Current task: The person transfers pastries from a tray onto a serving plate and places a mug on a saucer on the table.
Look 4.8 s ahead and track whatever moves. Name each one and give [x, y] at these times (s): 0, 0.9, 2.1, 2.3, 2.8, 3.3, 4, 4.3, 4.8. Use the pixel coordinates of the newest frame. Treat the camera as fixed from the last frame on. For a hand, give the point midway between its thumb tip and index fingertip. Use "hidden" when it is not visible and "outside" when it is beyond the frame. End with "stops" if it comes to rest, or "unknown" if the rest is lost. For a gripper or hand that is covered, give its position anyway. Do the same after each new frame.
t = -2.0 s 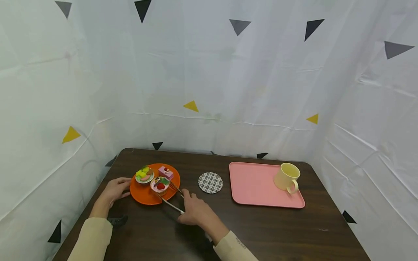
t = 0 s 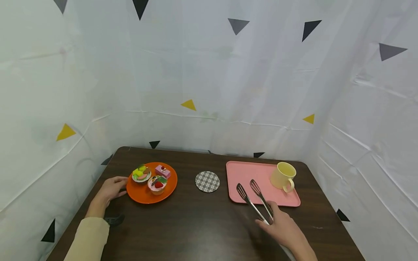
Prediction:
metal tongs: [266, 216] [295, 225] [298, 226] [298, 226] stops
left hand: [133, 176] [133, 176] [133, 176] [133, 177] [133, 177] [130, 175] [145, 149] [170, 149] [194, 163]
right hand: [259, 208] [291, 222] [295, 226] [295, 227] [295, 228] [295, 225] [307, 190] [302, 182] [297, 179]

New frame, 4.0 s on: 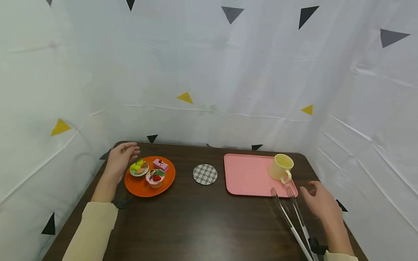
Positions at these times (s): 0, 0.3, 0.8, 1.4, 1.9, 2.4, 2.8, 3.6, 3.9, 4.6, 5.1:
yellow mug: [281, 167] [281, 167] [281, 167] [281, 167] [281, 167] [281, 167] [280, 167] [277, 164] [274, 162] [263, 156] [245, 152]
left hand: [142, 144] [166, 143] [191, 157] [195, 166] stops
right hand: [305, 182] [300, 175] [295, 171] [291, 173] [288, 171] [285, 172] [285, 172] [283, 169] [281, 167] [270, 160] [254, 156]

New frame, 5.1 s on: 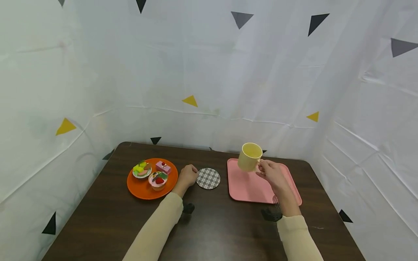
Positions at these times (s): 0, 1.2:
yellow mug: [250, 157] [211, 166]
right hand: [258, 162] [222, 169]

